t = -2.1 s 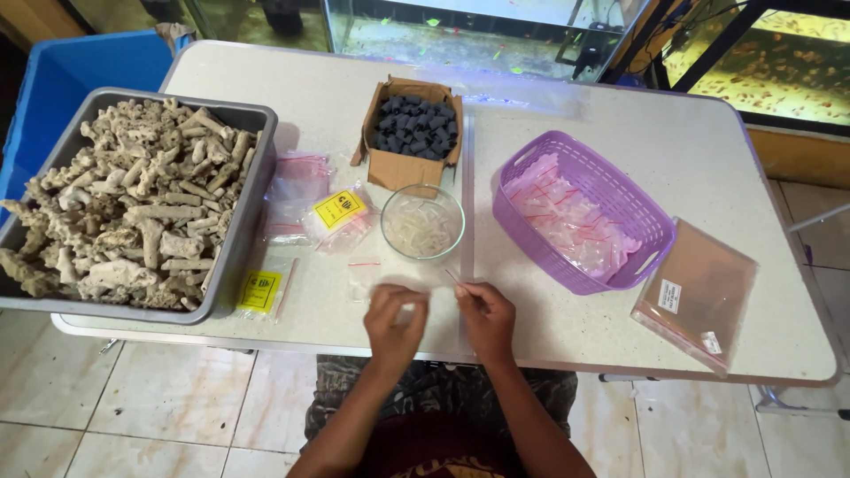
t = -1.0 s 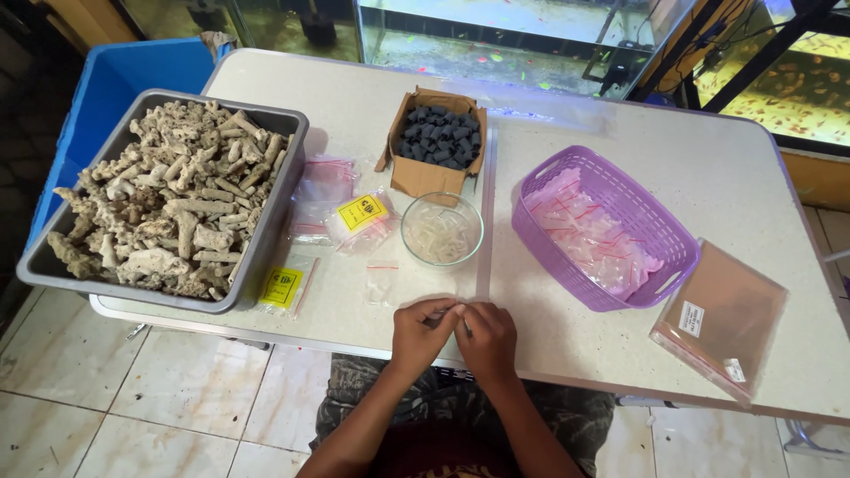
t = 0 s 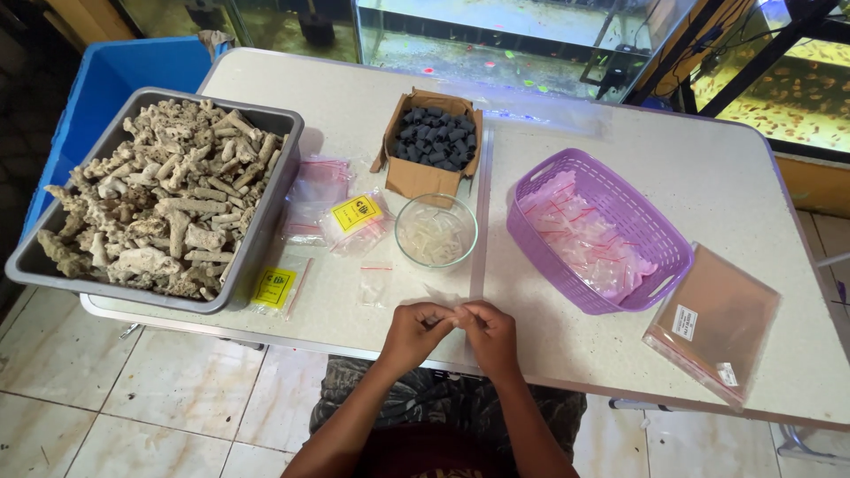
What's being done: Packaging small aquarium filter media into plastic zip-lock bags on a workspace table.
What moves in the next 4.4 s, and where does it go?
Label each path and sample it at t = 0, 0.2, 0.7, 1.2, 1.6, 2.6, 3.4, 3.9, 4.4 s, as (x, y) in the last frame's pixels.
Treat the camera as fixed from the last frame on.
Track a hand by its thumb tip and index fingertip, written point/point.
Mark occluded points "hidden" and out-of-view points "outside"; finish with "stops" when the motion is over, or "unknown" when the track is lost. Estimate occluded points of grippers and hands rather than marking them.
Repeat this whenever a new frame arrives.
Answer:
small clear zip-lock bag with red seal: (446, 300) (446, 298) (448, 297) (455, 310) (446, 312) (442, 320) (439, 317) (437, 314) (435, 310)
left hand: (457, 319)/(459, 315) (452, 315)/(455, 311) (445, 313)/(444, 312) (463, 332)/(453, 289) (453, 341)/(461, 294) (460, 331)/(459, 301) (458, 324)/(458, 302) (455, 330)/(454, 296) (449, 323)/(452, 291)

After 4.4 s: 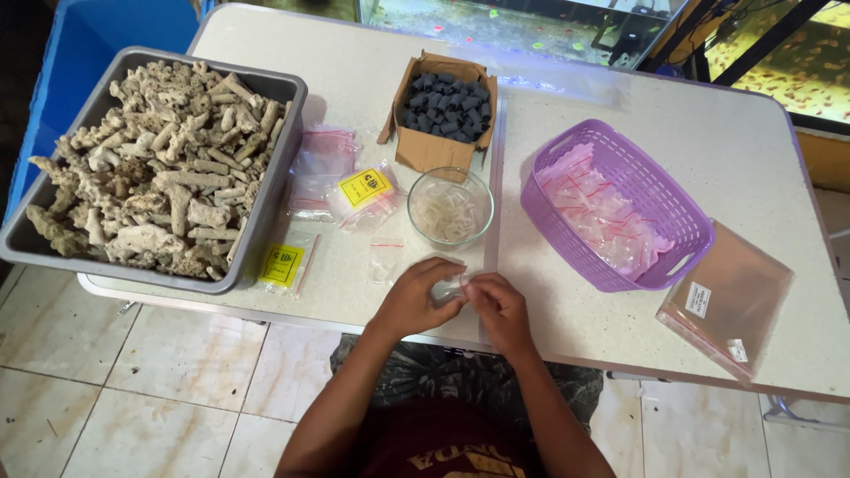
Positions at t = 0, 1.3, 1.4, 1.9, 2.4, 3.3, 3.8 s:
small translucent filter media piece: hidden (489, 241) (491, 262) (468, 282) hidden hidden hidden
right hand: (469, 286)/(463, 289) (491, 245)/(492, 243) (498, 262)/(499, 261) (477, 285)/(472, 283) (468, 306)/(466, 291) (496, 262)/(493, 257) (472, 205)/(472, 209)

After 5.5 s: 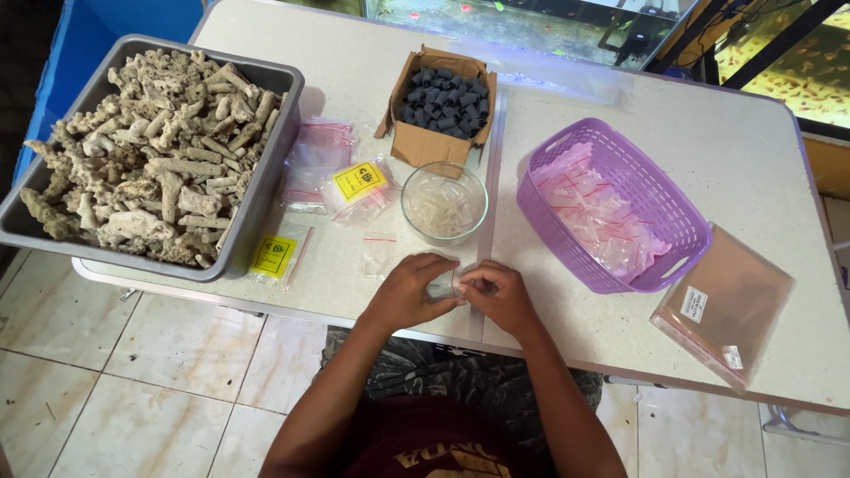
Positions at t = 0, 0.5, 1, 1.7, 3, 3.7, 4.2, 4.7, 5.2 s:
left hand: (460, 301)/(460, 264) (460, 301)/(460, 265) (455, 303)/(455, 255) (451, 297)/(456, 265) (453, 304)/(454, 282) stops

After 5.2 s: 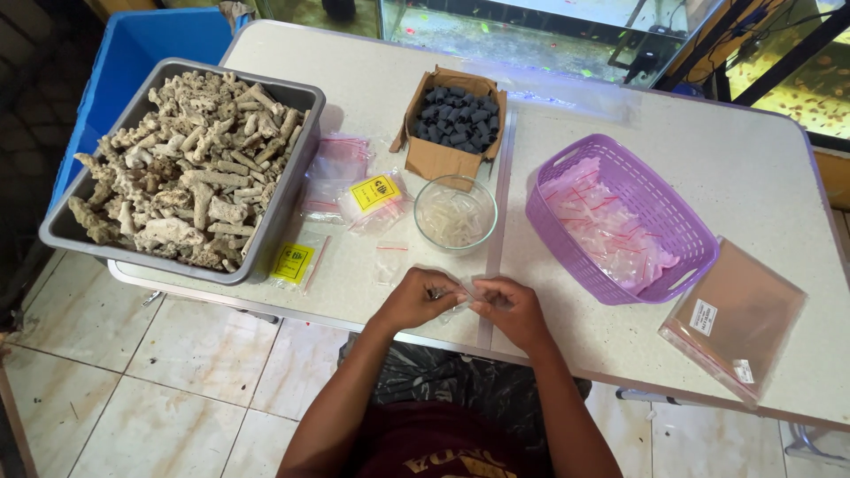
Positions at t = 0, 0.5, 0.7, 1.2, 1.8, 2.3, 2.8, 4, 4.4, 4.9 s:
small clear zip-lock bag with red seal: (461, 296) (463, 299) (465, 300) (468, 296) (467, 295) (468, 296) (469, 290) (381, 266) stops
left hand: (465, 299)/(467, 294) (465, 303)/(470, 298) (466, 302)/(471, 298) (467, 303)/(472, 299) (468, 308)/(473, 303) (468, 307)/(474, 305) (465, 302)/(470, 294) (370, 260)/(352, 248) (378, 241)/(382, 225) (390, 255)/(398, 252)
right hand: (471, 304)/(474, 284) (471, 299)/(470, 296) (471, 298)/(469, 296) (472, 298)/(469, 297) (469, 296)/(466, 292) (469, 295)/(465, 291) (487, 280)/(478, 278) (482, 281)/(475, 282) stops

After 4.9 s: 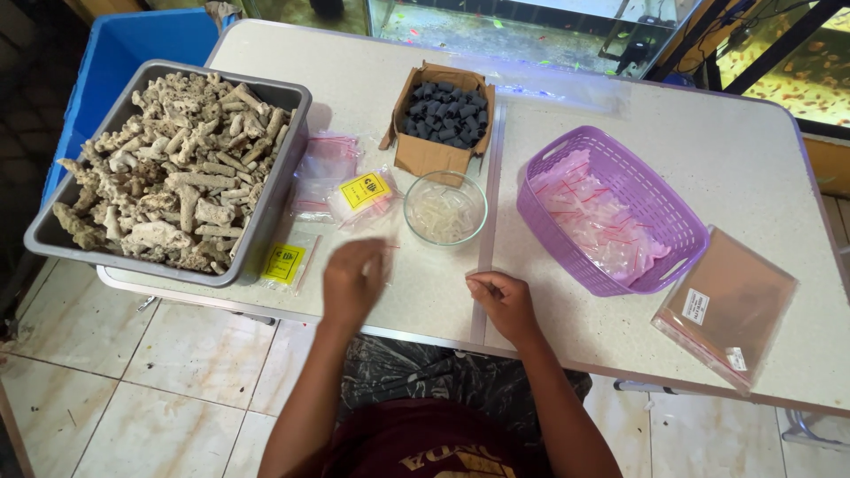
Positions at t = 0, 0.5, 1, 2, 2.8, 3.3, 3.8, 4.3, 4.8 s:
small clear zip-lock bag with red seal: (381, 263) (455, 290) (456, 281) (460, 295) (459, 282) (468, 292) (466, 295) (459, 296) (458, 292)
left hand: (379, 254)/(387, 251) (450, 291)/(470, 280) (447, 279)/(445, 251) (463, 297)/(468, 299) (454, 293)/(451, 298) (471, 305)/(474, 280) (470, 301)/(474, 283) (464, 297)/(469, 284) (468, 301)/(467, 273)
right hand: (472, 281)/(467, 276) (466, 299)/(464, 280) (473, 286)/(471, 280) (461, 300)/(463, 299) (476, 291)/(475, 283) (478, 291)/(484, 278) (470, 292)/(475, 285) (465, 301)/(458, 295) (467, 304)/(456, 296)

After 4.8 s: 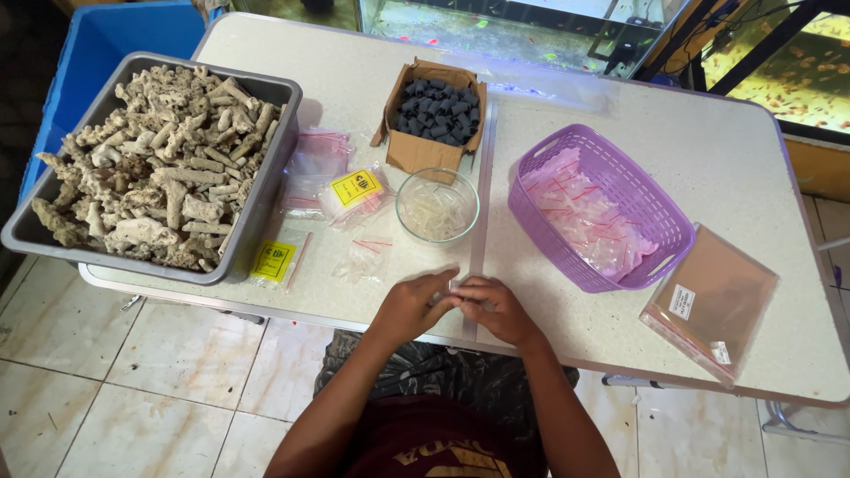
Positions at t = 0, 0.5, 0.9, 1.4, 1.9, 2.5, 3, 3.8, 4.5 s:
small clear zip-lock bag with red seal: (450, 289) (447, 293) (451, 300) (445, 295) (443, 296) (442, 292) (443, 291) (442, 290) (435, 280)
left hand: (461, 299)/(460, 271) (459, 307)/(463, 276) (460, 313)/(461, 275) (445, 282)/(454, 269) (466, 313)/(460, 274) (457, 301)/(458, 272) (458, 301)/(457, 276) (454, 298)/(457, 278) (448, 289)/(444, 262)
right hand: (459, 302)/(449, 294) (449, 319)/(447, 312) (446, 333)/(442, 301) (454, 301)/(447, 298) (456, 298)/(449, 294) (452, 299)/(444, 294) (451, 304)/(446, 282) (449, 300)/(443, 298) (462, 224)/(456, 212)

